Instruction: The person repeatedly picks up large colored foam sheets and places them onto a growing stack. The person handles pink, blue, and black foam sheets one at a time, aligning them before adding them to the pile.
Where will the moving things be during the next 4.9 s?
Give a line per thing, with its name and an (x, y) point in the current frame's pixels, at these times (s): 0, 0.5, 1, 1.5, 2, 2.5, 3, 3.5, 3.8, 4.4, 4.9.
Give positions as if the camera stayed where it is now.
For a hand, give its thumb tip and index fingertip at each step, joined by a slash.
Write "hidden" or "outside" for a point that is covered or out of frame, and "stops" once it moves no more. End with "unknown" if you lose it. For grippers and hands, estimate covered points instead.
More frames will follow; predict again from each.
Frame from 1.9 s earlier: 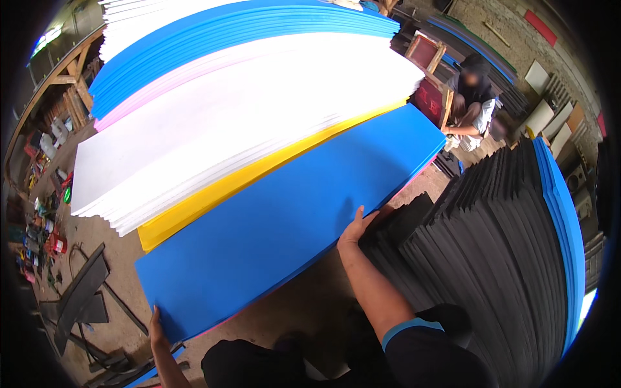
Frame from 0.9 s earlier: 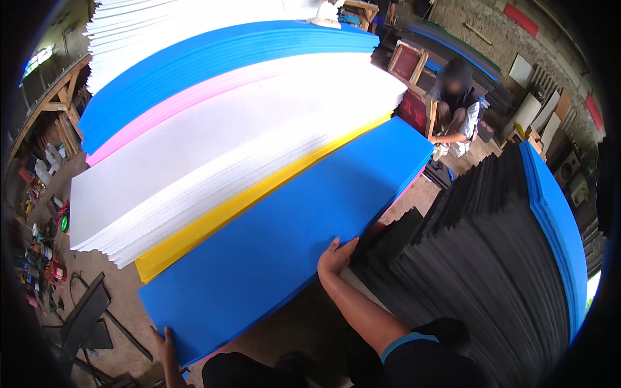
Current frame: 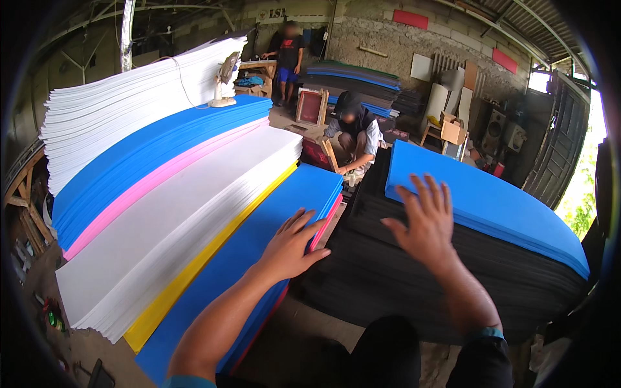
blue foam sheets: (490, 202) (491, 201) (455, 195) (377, 205) (305, 210) (241, 230) (187, 277) (221, 307) (224, 299) (225, 292) (200, 312)
left hand: (326, 253)/(322, 221) (402, 209)/(412, 168) (339, 197)/(354, 183) (275, 238)/(296, 211) (151, 254)/(168, 228) (106, 313)/(100, 293) (133, 386)/(123, 374) outside (209, 383)/(199, 366) (223, 370)/(212, 350) (182, 384)/(158, 382)
right hand: (388, 221)/(399, 189) (420, 211)/(434, 185) (440, 235)/(442, 207) (423, 253)/(418, 221) (438, 239)/(432, 214) (363, 225)/(351, 200) (280, 248)/(255, 243) (289, 281)/(270, 276) (300, 269)/(279, 254) (293, 260)/(288, 243) (244, 293)/(241, 274)

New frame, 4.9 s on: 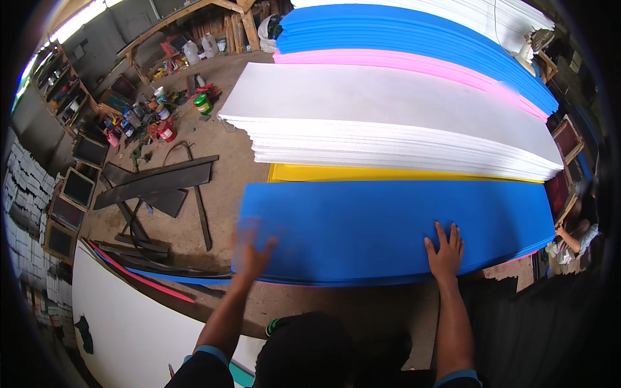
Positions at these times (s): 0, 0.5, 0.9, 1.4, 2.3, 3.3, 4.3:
blue foam sheets: (398, 228) (444, 233) (447, 229) (527, 250) stops
left hand: (276, 247)/(256, 224) (245, 232)/(248, 230) (248, 233)/(250, 228) (316, 253)/(313, 218) (441, 256)/(450, 226) unknown

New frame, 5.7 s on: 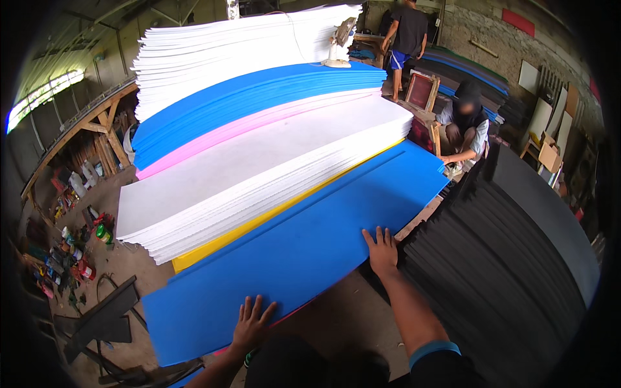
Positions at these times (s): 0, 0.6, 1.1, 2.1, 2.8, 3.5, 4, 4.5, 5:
blue foam sheets: (296, 247) (298, 239) (305, 236) (294, 241) (312, 235) (369, 205) stops
black foam sheets: (553, 213) (553, 213) (553, 213) (553, 213) (553, 213) (553, 213) (553, 213) (563, 238) (503, 214)
left hand: (263, 322)/(271, 301) (288, 303)/(295, 279) (293, 294)/(303, 271) (313, 290)/(311, 268) (179, 312)/(179, 321) (347, 271)/(338, 246) (502, 229)/(508, 197) (496, 196)/(513, 175) (412, 234)/(431, 201)
right hand: (374, 246)/(365, 227) (381, 238)/(377, 216) (351, 240)/(360, 226) (333, 246)/(341, 229) (324, 247)/(335, 230) (392, 244)/(404, 212) (526, 242)/(543, 218) (541, 247)/(557, 224) (536, 285)/(546, 257)

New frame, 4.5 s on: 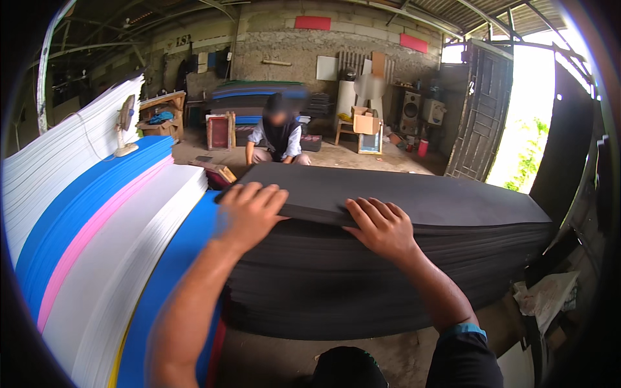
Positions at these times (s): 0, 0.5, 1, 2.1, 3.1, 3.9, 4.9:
black foam sheets: (388, 197) (293, 227) (225, 267) (127, 330) (159, 344) (164, 335) (159, 329)
left hand: (273, 219)/(278, 193) (207, 297)/(200, 267) (109, 326)/(110, 309) unknown
right hand: (355, 228)/(358, 201) (369, 264)/(357, 240) (385, 260)/(369, 237) (192, 290)/(163, 287) (221, 301)/(204, 289) (215, 304)/(201, 292) (195, 311)/(198, 292)

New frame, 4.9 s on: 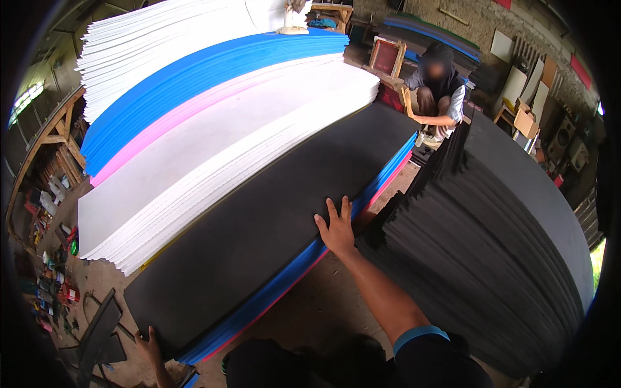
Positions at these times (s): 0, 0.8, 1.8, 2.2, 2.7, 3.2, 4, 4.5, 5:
black foam sheets: (272, 223) (317, 192) (317, 192) (317, 192) (317, 192) (317, 192) (317, 192) hidden hidden
black foam sheets: (539, 189) (539, 189) (557, 217) (556, 212) (533, 203) (482, 183) (258, 210) (255, 251) (259, 233)
left hand: (149, 327)/(138, 331) (264, 277)/(246, 251) (505, 217)/(511, 183) (500, 196)/(519, 174) (441, 202)/(468, 165) (311, 205)/(370, 171) (118, 346)/(103, 315) (170, 368)/(164, 351) (199, 329)/(200, 312)
right hand: (315, 217)/(329, 198) (332, 222)/(341, 188) (520, 226)/(538, 210) (528, 221)/(546, 207) (529, 261)/(545, 230) (510, 255)/(515, 224) (407, 191)/(389, 158) (331, 229)/(308, 218) (320, 236)/(293, 224)

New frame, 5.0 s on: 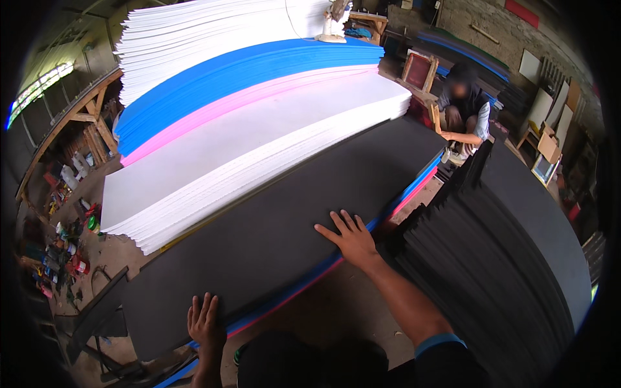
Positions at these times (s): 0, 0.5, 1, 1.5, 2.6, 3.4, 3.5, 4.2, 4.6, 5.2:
black foam sheets: (286, 228) (287, 219) (264, 231) (276, 228) (344, 243) stops
black foam sheets: (548, 213) (548, 213) (548, 213) (548, 213) (548, 213) (505, 227) (500, 228) (443, 213) (385, 223) (300, 212)
left hand: (211, 314)/(215, 298) (243, 291)/(251, 274) (244, 304)/(244, 279) (258, 308)/(244, 278) (475, 242)/(489, 205) (385, 182)/(413, 159) (364, 179)/(392, 154) (300, 229)/(344, 199) (167, 279)/(178, 241) (142, 324)/(133, 296)
right hand: (342, 239)/(319, 224) (363, 216)/(345, 195) (380, 212)/(356, 190) (372, 214)/(354, 189) (502, 255)/(529, 224) (526, 306)/(545, 276) (528, 311)/(546, 281) (521, 297)/(529, 264) (510, 282)/(514, 243) (418, 199)/(409, 172)

